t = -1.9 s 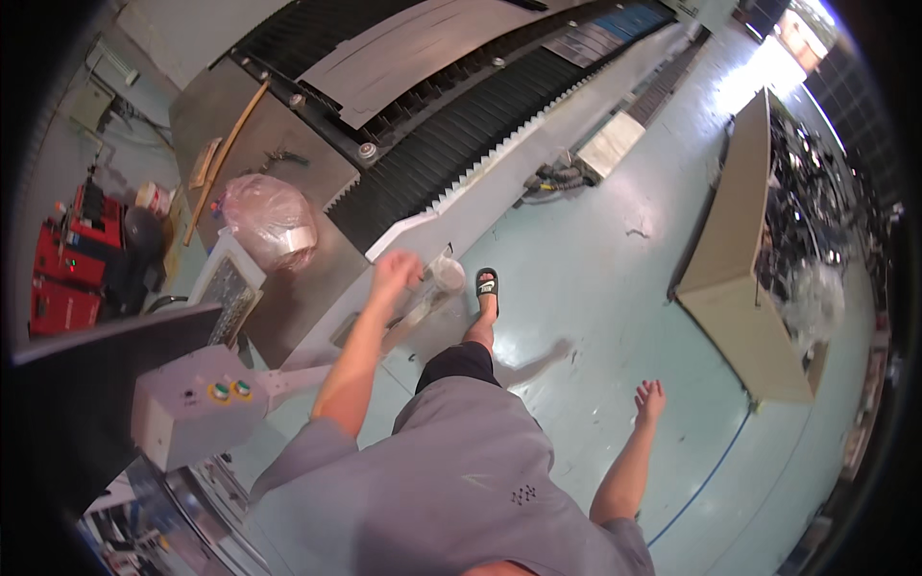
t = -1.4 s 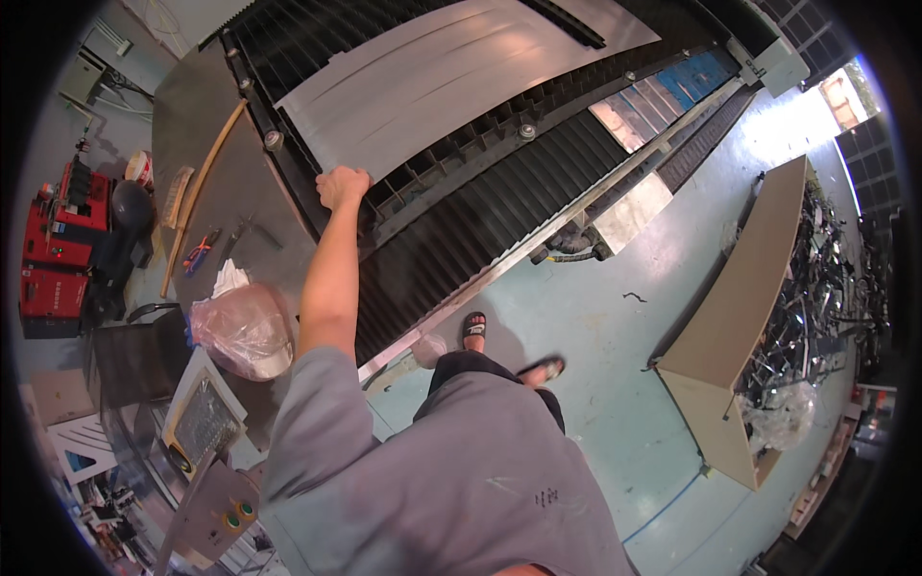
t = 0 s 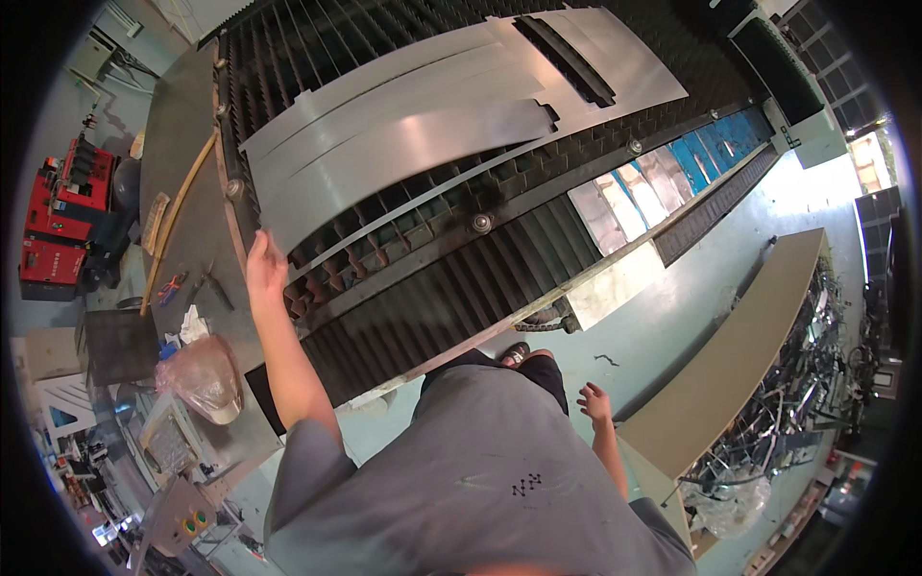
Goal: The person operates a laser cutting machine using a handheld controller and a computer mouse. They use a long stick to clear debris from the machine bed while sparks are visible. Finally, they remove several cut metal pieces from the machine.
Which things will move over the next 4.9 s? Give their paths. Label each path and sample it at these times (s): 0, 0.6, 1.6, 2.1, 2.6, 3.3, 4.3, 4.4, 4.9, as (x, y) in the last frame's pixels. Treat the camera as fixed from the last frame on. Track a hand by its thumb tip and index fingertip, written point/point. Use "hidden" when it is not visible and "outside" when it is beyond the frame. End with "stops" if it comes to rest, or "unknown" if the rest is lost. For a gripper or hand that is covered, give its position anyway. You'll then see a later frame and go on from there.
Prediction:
long silver steel strip with tabbed ends: (396, 151) (395, 186) (492, 253) stops
long steel strip with dark SUS 304 film: (367, 75) (367, 75) (367, 75) (375, 81) (374, 75) (438, 195) (468, 221) (478, 220) (500, 267)
left hand: (256, 233)/(265, 228) (259, 273)/(267, 266) (305, 199)/(293, 202) (333, 125)/(308, 111) (319, 112)/(310, 96) (410, 269)/(414, 251) (413, 270)/(393, 242) (419, 268)/(400, 239) (376, 143)/(360, 126)
right hand: (584, 387)/(586, 382) (584, 377)/(587, 372) (586, 393)/(590, 388) (582, 417)/(586, 414) (575, 437)/(577, 435) (468, 232)/(473, 227) (492, 249)/(489, 215) (504, 244)/(503, 217) (519, 274)/(518, 262)

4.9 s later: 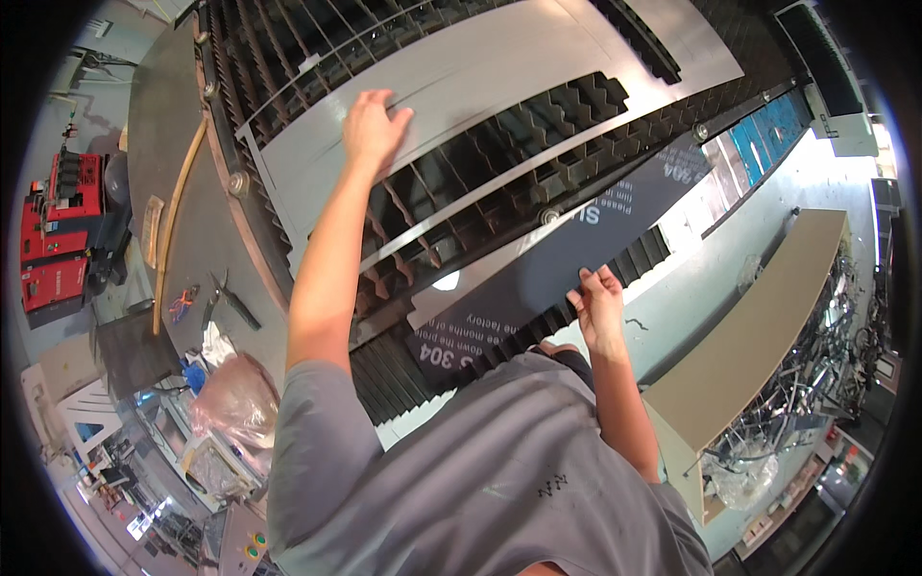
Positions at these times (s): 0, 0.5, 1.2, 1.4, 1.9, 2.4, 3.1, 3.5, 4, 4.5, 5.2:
long steel strip with dark SUS 304 film: (403, 75) (412, 65) (562, 219) (563, 236) (552, 244) (553, 253) hidden hidden hidden hidden hidden
long steel strip with dark SUS 304 film: (439, 101) (439, 101) (439, 101) (439, 101) (434, 109) (491, 80) (653, 225) (655, 176) (551, 171) (403, 162) (455, 150)
short steel plate with dark film: hidden hidden hidden hidden hidden hidden (658, 21) (658, 21) (658, 21) (669, 49) (620, 249)
left hand: (410, 113)/(387, 94) (380, 97)/(345, 66) (539, 270)/(524, 261) (508, 222)/(492, 212) (420, 146)/(397, 108) (377, 113)/(373, 110) (577, 242)/(558, 199) (563, 214)/(555, 220) (477, 265)/(471, 285) (399, 321)/(415, 333) (451, 320)/(447, 341)
right hand: (585, 270)/(584, 257) (580, 256)/(577, 247) (625, 241)/(581, 217) (598, 234)/(588, 227) (574, 242)/(581, 237) (573, 254)/(574, 245) (594, 240)/(580, 233) (608, 257)/(593, 241) (634, 65)/(647, 53) (682, 70)/(680, 50) (630, 181)/(619, 172)

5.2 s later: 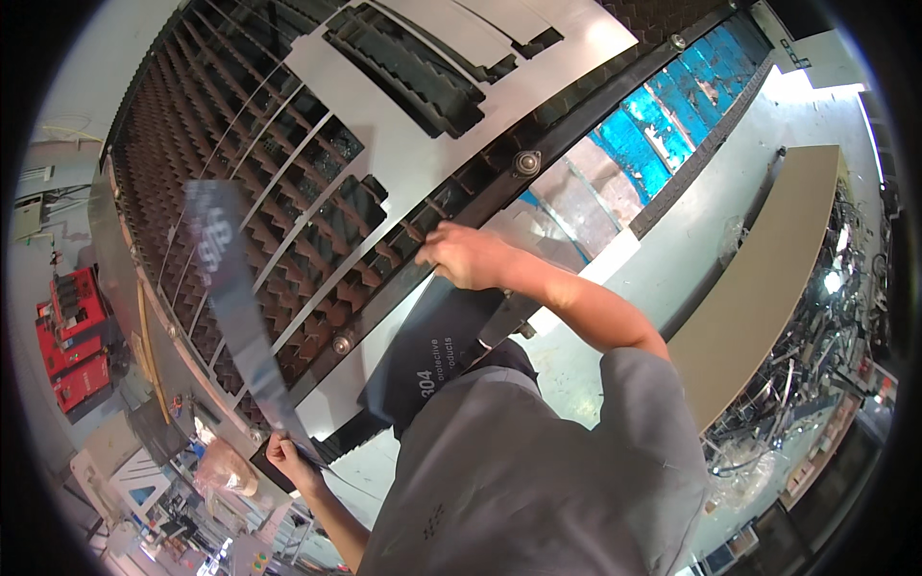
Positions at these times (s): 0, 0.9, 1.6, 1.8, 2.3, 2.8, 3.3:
long steel strip with dark SUS 304 film: (242, 324) (275, 342) (280, 340) (281, 333) (279, 329) (268, 339) (243, 353)
large steel sheet with cutouts: (367, 130) (367, 130) (360, 107) (362, 103) (357, 103) (353, 103) (280, 66)
left hand: (283, 436)/(294, 442) (303, 439)/(312, 449) (309, 434)/(318, 445) (305, 427)/(315, 441) (307, 426)/(315, 440) (306, 426)/(315, 440) (295, 438)/(308, 451)
right hand: (432, 268)/(420, 260) (525, 34)/(526, 28) (582, 39)/(618, 38) (571, 49)/(618, 57) (564, 29)/(559, 29) (562, 53)/(563, 38) outside

